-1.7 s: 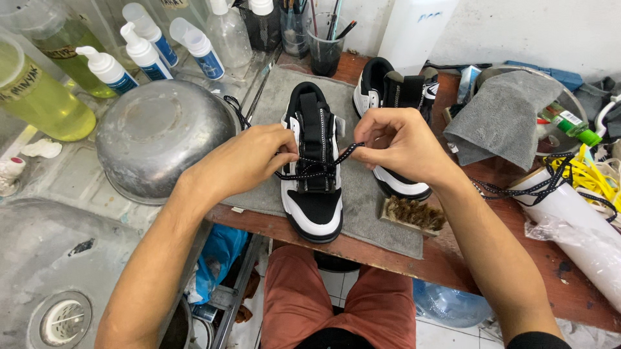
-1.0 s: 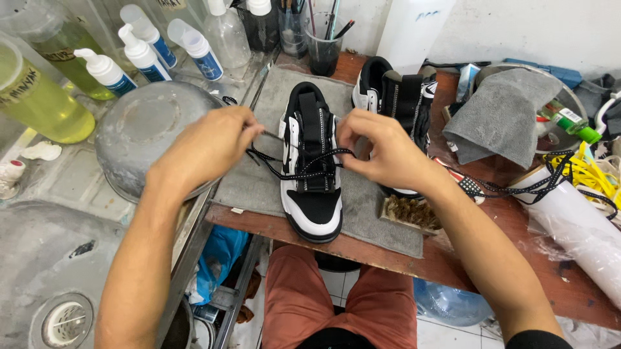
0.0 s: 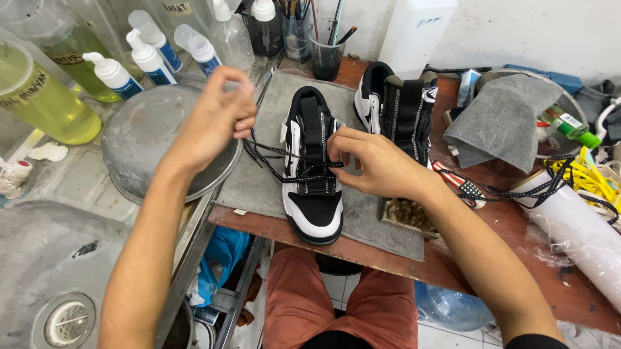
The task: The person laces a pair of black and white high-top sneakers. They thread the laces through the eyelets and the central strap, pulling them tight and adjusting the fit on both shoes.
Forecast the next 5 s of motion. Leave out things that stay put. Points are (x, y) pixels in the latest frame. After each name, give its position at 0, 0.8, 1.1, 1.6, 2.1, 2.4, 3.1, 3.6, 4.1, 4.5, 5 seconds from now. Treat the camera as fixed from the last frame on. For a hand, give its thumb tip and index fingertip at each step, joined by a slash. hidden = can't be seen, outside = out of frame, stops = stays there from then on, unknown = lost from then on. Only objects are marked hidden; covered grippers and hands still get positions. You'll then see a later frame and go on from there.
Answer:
black shoelace with white dots: (299, 165) (300, 168) (302, 171) (331, 163) (317, 169) (312, 168) (308, 184) (308, 186) (306, 182) (307, 177) (317, 174)
left hand: (253, 85)/(254, 88) (261, 133)/(262, 139) (292, 134)/(294, 122) (309, 172)/(305, 168) (295, 145)/(308, 136) (306, 146)/(319, 132) (272, 227)/(280, 224) (273, 231)/(287, 231) (281, 225)/(286, 212) (283, 228)/(284, 212) (300, 189)/(305, 169)
right hand: (335, 171)/(337, 165) (328, 173)/(327, 162) (321, 159)/(318, 155) (449, 62)/(443, 68) (368, 184)/(342, 144) (332, 199)/(317, 163) (323, 178)/(325, 173) (319, 162)/(323, 163) (318, 167)/(321, 166) (323, 172)/(319, 166) (338, 172)/(327, 165)

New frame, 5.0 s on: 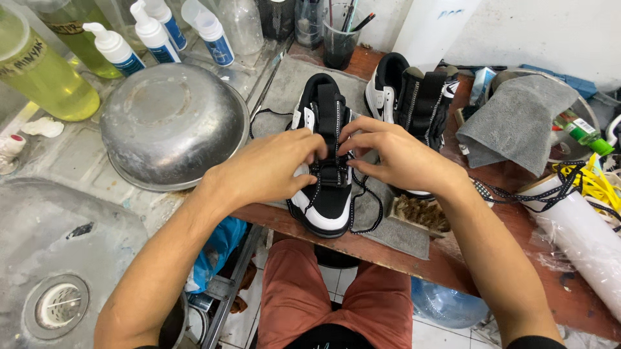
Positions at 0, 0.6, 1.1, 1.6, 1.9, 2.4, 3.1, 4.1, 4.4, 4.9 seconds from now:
black shoelace with white dots: (330, 166) (337, 166) (335, 168) (334, 162) (335, 161) (338, 164) (333, 165) (334, 160) (335, 158) (343, 158)
left hand: (311, 180)/(318, 160) (322, 169)/(325, 165) (320, 171)/(325, 165) (318, 163)/(315, 160) (317, 162)/(315, 159) (318, 164)/(320, 160) (317, 177)/(316, 176) (322, 137)/(331, 141) (317, 128)/(325, 134) (313, 114)/(326, 113)
right hand: (351, 165)/(340, 157) (354, 162)/(347, 158) (347, 168)/(343, 162) (348, 158)/(344, 155) (352, 159)/(341, 154) (344, 141)/(345, 144) (342, 169)/(334, 163) (344, 149)/(338, 154) (348, 140)/(344, 149) (361, 125)/(370, 123)

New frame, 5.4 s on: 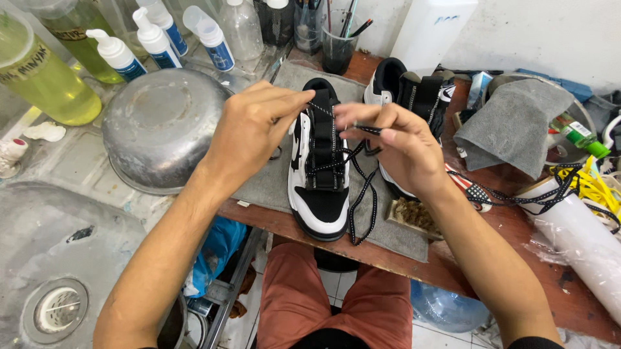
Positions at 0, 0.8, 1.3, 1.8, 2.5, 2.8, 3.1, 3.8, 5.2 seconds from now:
black shoelace with white dots: (342, 160) (322, 166) (312, 176) (310, 175) (330, 171) (327, 172) (331, 168) (333, 164) (332, 172)
left hand: (301, 104)/(317, 101) (256, 64)/(257, 55) (304, 164)/(302, 151) (306, 168)/(300, 161) (299, 163)/(312, 153) (296, 168)/(312, 152) (299, 172)/(311, 152) (302, 166)/(311, 152) (329, 115)/(315, 90)
right hand: (385, 130)/(381, 149) (356, 216)/(354, 218) (319, 167)/(314, 161) (313, 167)/(311, 165) (396, 88)/(397, 94) (334, 164)/(341, 149) (369, 124)/(369, 121) (383, 108)/(395, 135) (348, 178)/(339, 173)

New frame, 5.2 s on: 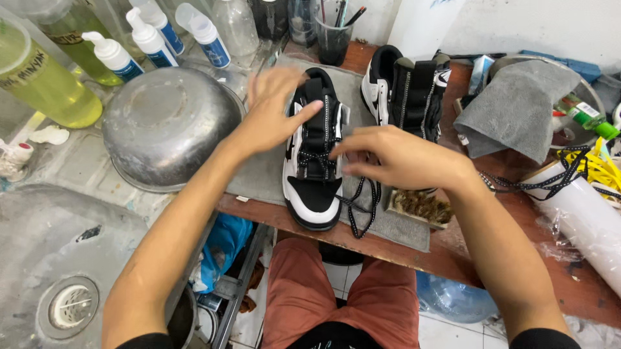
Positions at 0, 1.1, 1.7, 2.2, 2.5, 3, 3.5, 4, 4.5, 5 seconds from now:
black shoelace with white dots: (325, 163) (330, 163) (345, 145) (338, 149) (331, 152) (313, 142) (331, 157) (316, 149) stops
left hand: (323, 105)/(308, 81) (325, 80)/(322, 81) (337, 134)/(328, 73) (321, 133)/(320, 117) (302, 94)/(304, 81) (139, 12)/outside (327, 150)/(343, 135) (312, 125)/(319, 119) (316, 125)/(324, 119) (304, 139)/(308, 137)
right hand: (341, 168)/(333, 164) (328, 171)/(329, 146) (366, 96)/(357, 106) (342, 136)/(333, 115) (331, 153)/(326, 154) (361, 98)/(347, 124) (335, 141)/(322, 145) (326, 146)/(322, 133) (323, 129)/(317, 128) (325, 94)/(326, 92)

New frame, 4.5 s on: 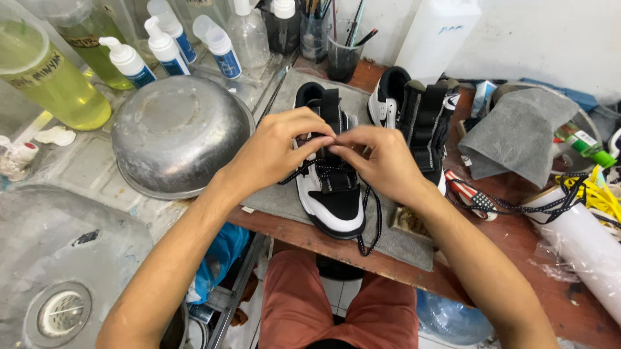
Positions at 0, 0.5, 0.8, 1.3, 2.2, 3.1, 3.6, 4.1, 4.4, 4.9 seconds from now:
black shoelace with white dots: (326, 163) (329, 162) (339, 166) (346, 166) (349, 162) (351, 161) (354, 154) stops
left hand: (330, 140)/(339, 135) (316, 153)/(321, 151) (326, 156)/(329, 153) (339, 155)/(338, 148) (333, 158)/(336, 149) (332, 161)/(329, 152) (319, 151)/(319, 144) (329, 157)/(320, 155) (330, 168)/(337, 148) (322, 133)/(315, 127)
right hand: (335, 144)/(329, 142) (337, 109)/(338, 108) (347, 106)/(348, 102) (358, 157)/(355, 149) (389, 123)/(389, 119) (423, 97)/(430, 116) (424, 105)/(436, 130) (425, 99)/(431, 127) (409, 110)/(429, 118) (397, 129)/(406, 140)

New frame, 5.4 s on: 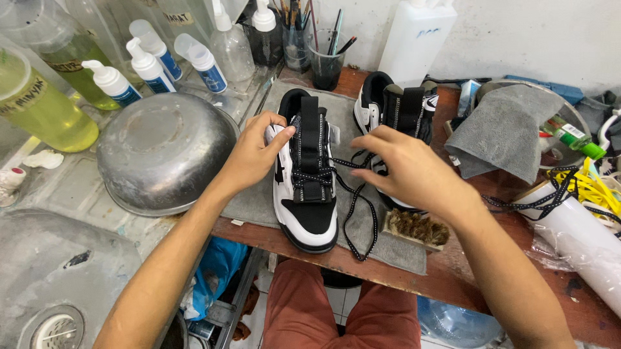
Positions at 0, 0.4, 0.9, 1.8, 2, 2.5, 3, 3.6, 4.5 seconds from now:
black and white sneaker: (306, 173) (300, 177) (296, 177) stops
black shoelace with white dots: (332, 173) (324, 173) (325, 171) (339, 189) (340, 188) (346, 173) (376, 180) (352, 198) (353, 201)
left hand: (293, 129)/(286, 130) (289, 131)/(286, 132) (291, 133)/(288, 121) (332, 161)/(323, 166) (335, 169)/(326, 173) (345, 183)/(343, 175) (365, 212)/(379, 187) (391, 318)/(425, 282) (333, 171)/(339, 157)
right hand: (358, 173)/(351, 146) (338, 177)/(332, 167) (354, 148)/(358, 161) (336, 162)/(334, 156) (349, 152)/(340, 146) (396, 108)/(378, 103) (395, 103)/(380, 100) (394, 104)/(382, 101) (354, 148)/(348, 140)

